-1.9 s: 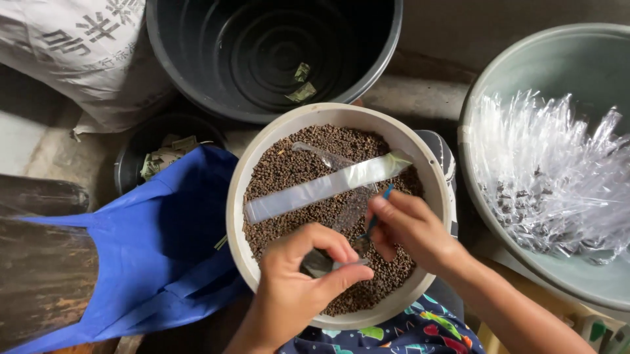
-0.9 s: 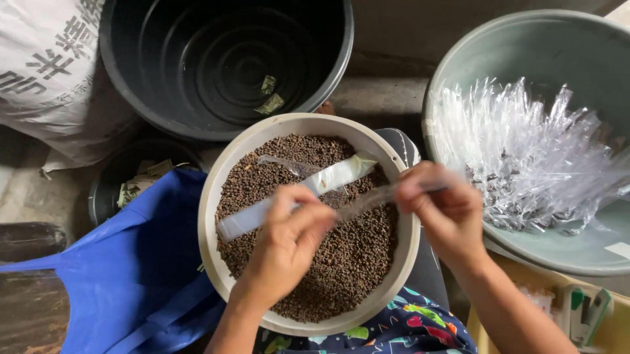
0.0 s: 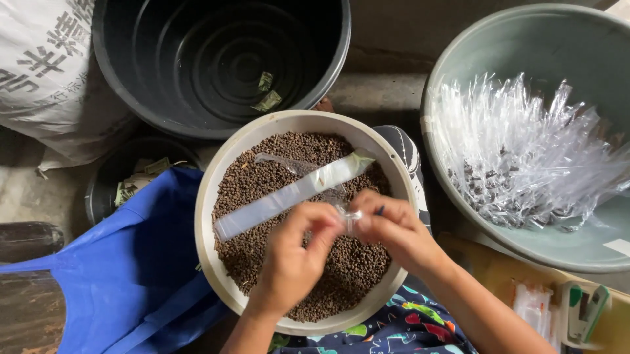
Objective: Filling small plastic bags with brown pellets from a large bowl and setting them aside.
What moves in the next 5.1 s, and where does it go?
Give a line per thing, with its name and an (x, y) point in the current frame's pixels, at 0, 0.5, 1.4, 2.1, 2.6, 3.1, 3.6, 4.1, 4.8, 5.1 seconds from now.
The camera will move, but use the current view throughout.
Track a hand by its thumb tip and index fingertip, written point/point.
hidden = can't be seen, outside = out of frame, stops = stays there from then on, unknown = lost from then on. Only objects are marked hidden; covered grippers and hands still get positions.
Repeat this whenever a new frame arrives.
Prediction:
small blue spoon: (379, 211) (381, 249) hidden hidden (329, 231) (395, 189) hidden hidden (387, 204) (380, 254)
small clear plastic bag: (348, 217) (308, 193) hidden hidden hidden hidden hidden hidden hidden hidden
small clear plastic bag: hidden hidden (300, 241) (338, 227) (294, 286) (303, 243) (368, 205) (356, 209) (346, 212) (302, 189)
left hand: (342, 230)/(339, 221) (246, 137)/(253, 139) (353, 239)/(352, 230) (337, 236)/(338, 224) (318, 296)/(260, 284) (342, 242)/(317, 220) (343, 237)/(353, 253) (341, 221)/(356, 215) (353, 228)/(353, 205) (239, 133)/(244, 135)
right hand: (364, 223)/(359, 229) (354, 242)/(349, 244) (324, 227)/(306, 215) (332, 244)/(314, 201) (328, 229)/(327, 240) (395, 190)/(373, 189) (396, 179)/(395, 184) (365, 193)/(351, 180) (361, 205)/(359, 195) (353, 242)/(350, 246)

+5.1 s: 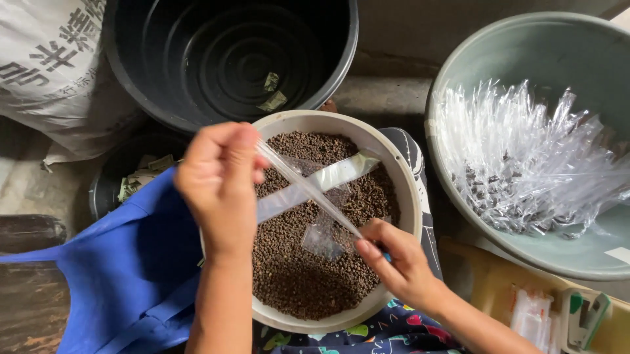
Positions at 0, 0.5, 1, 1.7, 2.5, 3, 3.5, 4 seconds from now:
small blue spoon: (386, 257) hidden hidden (375, 214) (471, 171) (426, 191) (393, 206) (394, 253)
small clear plastic bag: (323, 239) (315, 235) (364, 204) (323, 271) (382, 205) (362, 207) (355, 217) (319, 195)
left hand: (249, 133)/(254, 136) (369, 223)/(373, 229) (366, 210)/(376, 198) (361, 276)/(344, 264) (351, 235)/(354, 250) (343, 232)/(361, 224) (348, 233)/(340, 218) (268, 140)/(272, 143)
right hand: (358, 245)/(356, 248) (525, 175)/(517, 167) (350, 227)/(336, 225) (381, 184)/(370, 207) (441, 164)/(436, 170) (368, 195)/(357, 201) (375, 213)/(367, 214) (369, 246)/(363, 246)

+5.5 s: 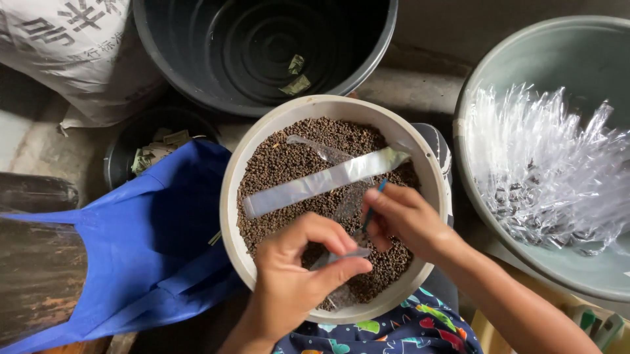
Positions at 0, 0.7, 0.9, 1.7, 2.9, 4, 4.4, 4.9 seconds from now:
small blue spoon: (370, 212) hidden hidden (393, 209) (547, 185) (398, 213) (399, 209) (399, 205)
small clear plastic bag: (340, 262) (361, 221) (422, 201) (364, 213) hidden hidden hidden hidden
small clear plastic bag: hidden hidden hidden hidden hidden (344, 257) (358, 219) (377, 195)
left hand: (367, 272)/(342, 255) (414, 232)/(394, 211) (386, 238)/(391, 253) (359, 197)/(360, 191) (391, 164)/(400, 161) (386, 267)/(369, 245) (396, 224)/(357, 203) (342, 175)/(350, 180)
right hand: (374, 192)/(369, 212) (371, 237)/(366, 218) (483, 166)/(481, 164) (374, 214)/(368, 220) (533, 177)/(543, 167) (401, 192)/(392, 213) (358, 255)/(356, 257) (443, 225)/(422, 232)

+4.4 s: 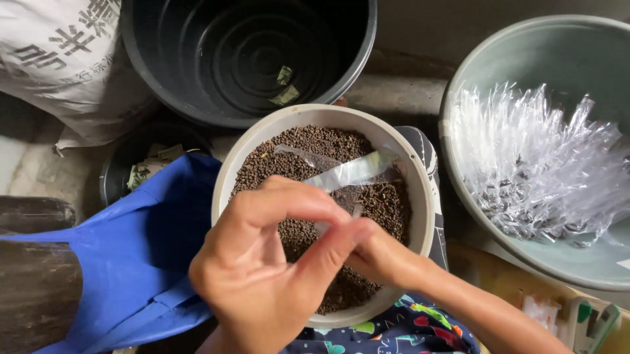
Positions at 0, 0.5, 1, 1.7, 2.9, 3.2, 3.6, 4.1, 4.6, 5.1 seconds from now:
small blue spoon: (382, 212) (383, 207) (384, 203) (381, 239) (374, 221) (372, 216) (406, 204) (463, 185) (423, 200) (394, 210)
small clear plastic bag: (340, 224) (358, 199) (358, 219) (343, 211) hidden hidden hidden hidden hidden hidden
small clear plastic bag: hidden hidden hidden hidden (317, 265) (331, 283) (342, 253) (389, 206) (377, 202) (365, 223)
left hand: (367, 229)/(323, 211) (323, 180)/(332, 185) (355, 219)/(358, 217) (334, 197)/(339, 194) (341, 328)/(284, 309) (352, 284)/(334, 274) (371, 237)/(349, 211) (356, 238)/(359, 253) (357, 232)/(374, 227) (359, 245)/(353, 234)
right hand: (347, 258)/(345, 260) (422, 225)/(405, 233) (361, 203)/(371, 198) (357, 235)/(357, 241) (336, 241)/(340, 248) (372, 197)/(364, 217) (393, 213)/(374, 207) (430, 184)/(427, 181) (380, 200)/(364, 202) (382, 219)/(368, 216)

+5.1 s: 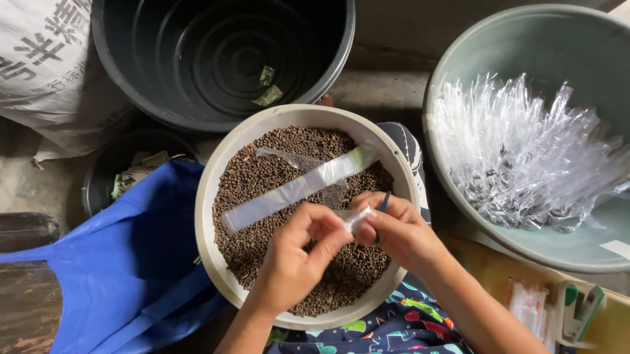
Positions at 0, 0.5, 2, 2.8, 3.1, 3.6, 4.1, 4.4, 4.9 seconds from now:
small blue spoon: (383, 205) hidden (340, 224) (374, 199) (366, 205) (376, 201) (354, 200) (351, 202) (373, 199)
small clear plastic bag: (354, 218) (299, 194) hidden hidden hidden hidden hidden hidden hidden
small clear plastic bag: hidden hidden (299, 282) (318, 214) (321, 233) (316, 213) (322, 206) (306, 225) (307, 256)
left hand: (348, 241)/(342, 230) (248, 148)/(247, 144) (332, 281)/(295, 267) (333, 210)/(318, 180) (335, 225)/(320, 212) (322, 199)/(319, 175) (346, 203)/(353, 196) (259, 285)/(212, 267) (343, 264)/(326, 255)
right hand: (371, 214)/(358, 211) (341, 246)/(342, 251) (339, 210)/(339, 229) (368, 187)/(346, 187) (369, 210)/(364, 212) (372, 198)/(366, 200) (338, 213)/(329, 216) (344, 210)/(343, 213) (378, 178)/(366, 197)

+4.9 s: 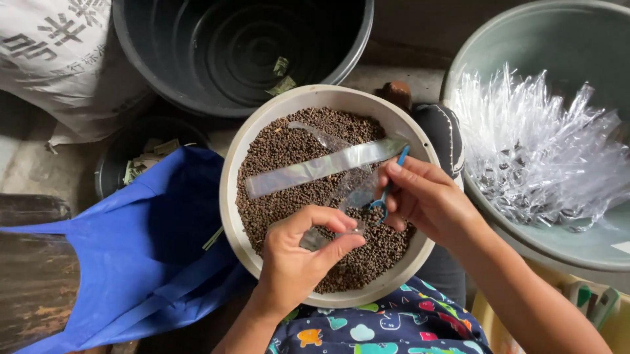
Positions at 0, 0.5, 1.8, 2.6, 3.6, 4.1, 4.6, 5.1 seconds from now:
small blue spoon: (389, 185) (430, 189) (397, 171) (408, 208) (386, 200) (353, 207) (447, 163) (359, 196)
small clear plastic bag: (325, 236) (358, 208) (359, 181) (340, 133) hidden hidden hidden hidden
small clear plastic bag: (359, 195) (359, 195) (359, 195) (359, 195) (350, 172) (315, 230) (334, 215) (365, 230)
left hand: (360, 245)/(345, 235) (375, 224)/(363, 200) (346, 155)/(362, 152) (286, 64)/(291, 67) (380, 157)/(388, 162) (352, 244)/(298, 212) (381, 215)/(373, 197) (379, 244)/(357, 228)
right hand: (395, 164)/(382, 182) (419, 197)/(403, 196) (376, 172)/(372, 171) (398, 210)/(393, 205) (405, 176)/(391, 148) (350, 204)/(349, 217) (460, 158)/(435, 160) (356, 214)/(350, 208)

